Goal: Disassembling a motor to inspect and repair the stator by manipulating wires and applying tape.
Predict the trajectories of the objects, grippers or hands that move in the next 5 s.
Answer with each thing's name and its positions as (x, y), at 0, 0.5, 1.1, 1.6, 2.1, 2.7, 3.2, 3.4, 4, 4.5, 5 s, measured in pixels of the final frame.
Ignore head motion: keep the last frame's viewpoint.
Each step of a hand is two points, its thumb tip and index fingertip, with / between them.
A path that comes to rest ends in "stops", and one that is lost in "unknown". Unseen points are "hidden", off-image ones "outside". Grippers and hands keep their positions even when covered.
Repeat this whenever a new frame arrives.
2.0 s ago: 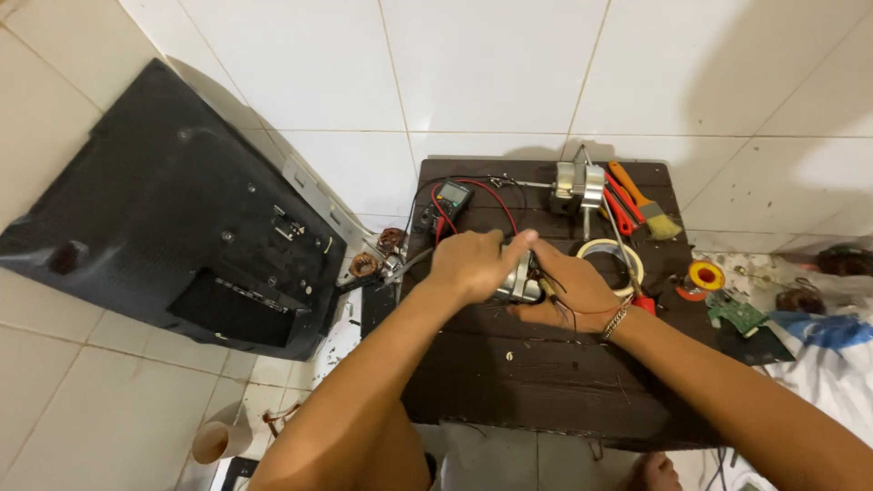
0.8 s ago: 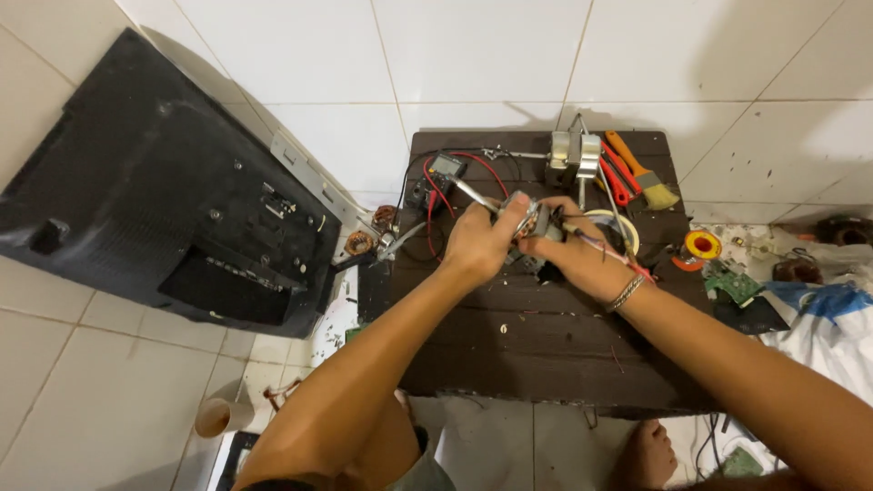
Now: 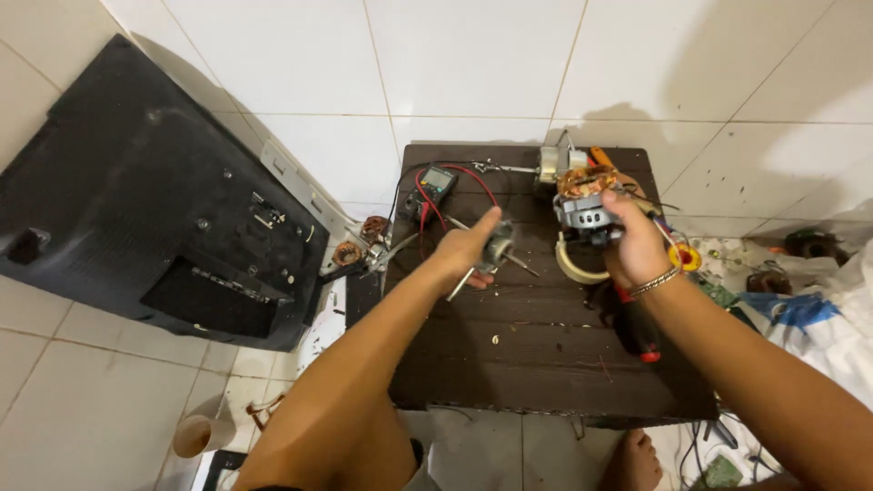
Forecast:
copper-wound motor stator: (589, 187) (567, 212) (515, 229) (449, 206) (460, 215) (464, 234) (497, 240) (512, 243) (508, 243) (521, 295) (524, 284)
silver motor cover with rotor shaft: (495, 244) (507, 225) stops
motor cover with black gearbox: (589, 220) (592, 222) (549, 230) (633, 176) (631, 157) (624, 154) (630, 167) stops
left hand: (498, 206)/(485, 243) (537, 211)/(506, 197) (526, 207)/(513, 205) (420, 182)/(458, 191) (438, 185)/(472, 202) (453, 203)/(473, 215) (468, 218)/(492, 227) (488, 225)/(493, 228) (496, 232)/(499, 240) (515, 282)/(509, 307) (523, 305)/(532, 284)
right hand: (599, 196)/(595, 194) (551, 234)/(579, 173) (558, 222)/(558, 203) (614, 183)/(652, 156) (620, 159)/(657, 130) (610, 151)/(645, 132) (543, 233)/(545, 206) (502, 272)/(515, 218) (507, 256)/(507, 248) (531, 309)/(532, 305) (529, 301)/(533, 296)

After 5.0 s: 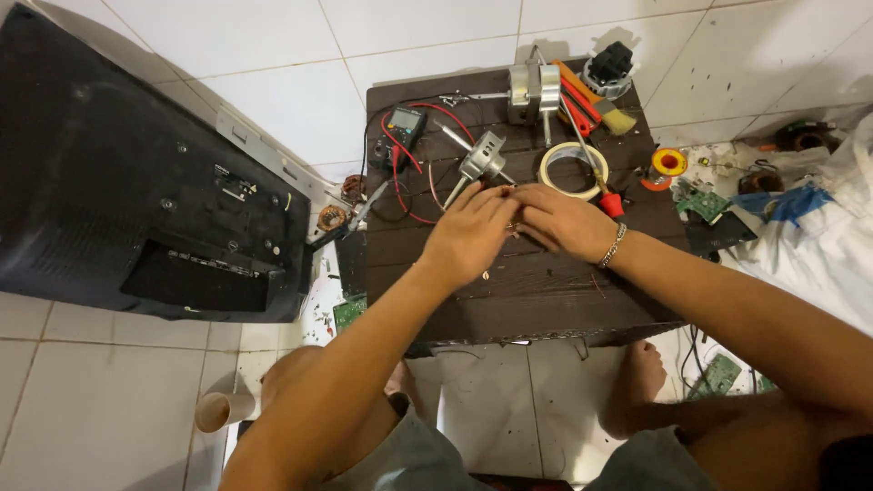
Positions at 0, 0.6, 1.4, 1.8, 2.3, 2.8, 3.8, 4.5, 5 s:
copper-wound motor stator: (510, 209) (509, 205) (504, 204) (505, 204) (505, 204) (505, 202) (507, 202) (508, 198) (509, 184)
left hand: (511, 231)/(518, 207) (512, 224)/(507, 214) (514, 223)/(512, 217) (511, 220)/(509, 218) (508, 220)/(509, 219) (512, 219)/(510, 216) (513, 217)/(512, 216) (521, 218)/(511, 218) (519, 194)/(511, 194)
right hand: (517, 226)/(521, 220) (522, 221)/(526, 217) (524, 220)/(521, 212) (523, 221)/(524, 216) (523, 221)/(525, 217) (523, 220)/(513, 209) (520, 208)/(517, 201) (523, 215)/(528, 211) (524, 197)/(511, 170)

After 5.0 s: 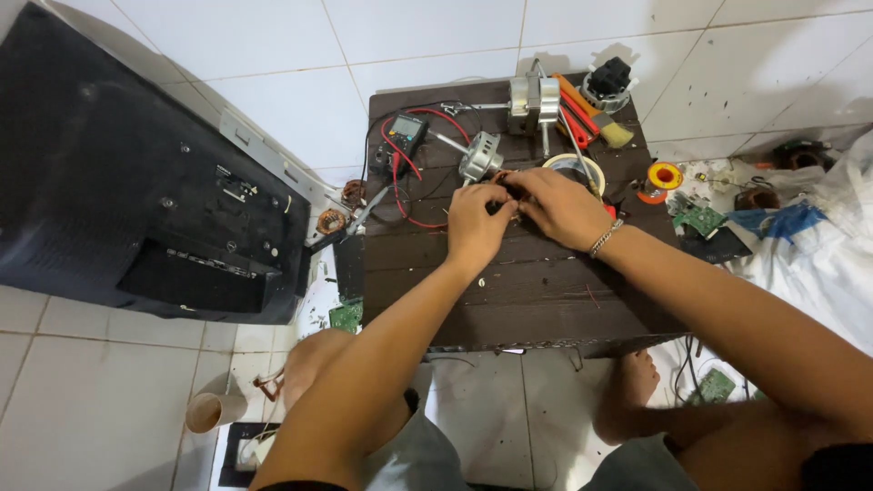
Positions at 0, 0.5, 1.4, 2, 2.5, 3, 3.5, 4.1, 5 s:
copper-wound motor stator: (506, 194) (505, 182) (513, 180) stops
roll of masking tape: (573, 175) (573, 175) (566, 182) (576, 154) (532, 145) (521, 133) (544, 124) (511, 114) (504, 111)
left hand: (515, 203)/(507, 204) (514, 194)/(508, 194) (512, 188)/(509, 188) (513, 189)/(509, 188) (543, 151)/(534, 138) (538, 165)/(533, 150) (536, 170)/(536, 152) (526, 142)/(521, 125) (515, 134)/(515, 126)
right hand: (520, 206)/(508, 180) (518, 188)/(520, 183) (556, 172)/(562, 164) (583, 166)/(583, 168) (533, 191)/(534, 175) (545, 133)/(544, 110) (596, 86)/(580, 114) (523, 167)/(516, 153) (516, 163)/(513, 151)

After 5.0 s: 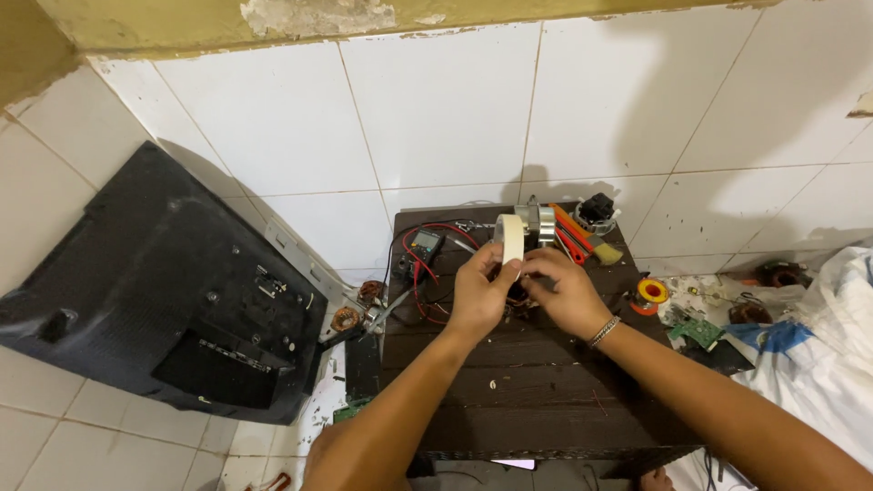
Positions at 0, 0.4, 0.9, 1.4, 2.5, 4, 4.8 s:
roll of masking tape: (510, 243) (514, 242) (515, 243) (523, 234) (509, 239) (500, 223) (500, 215)
left hand: (519, 259)/(519, 252) (520, 269)/(521, 257) (512, 256)/(517, 245) (522, 269)/(523, 255) (515, 268)/(517, 259) (505, 235)/(509, 232) (502, 227)/(505, 223)
right hand: (521, 280)/(517, 270) (530, 255)/(533, 221) (525, 279)/(533, 246) (523, 258)/(523, 250) (525, 265)/(533, 238) (517, 249)/(515, 222) (513, 243)/(514, 226)

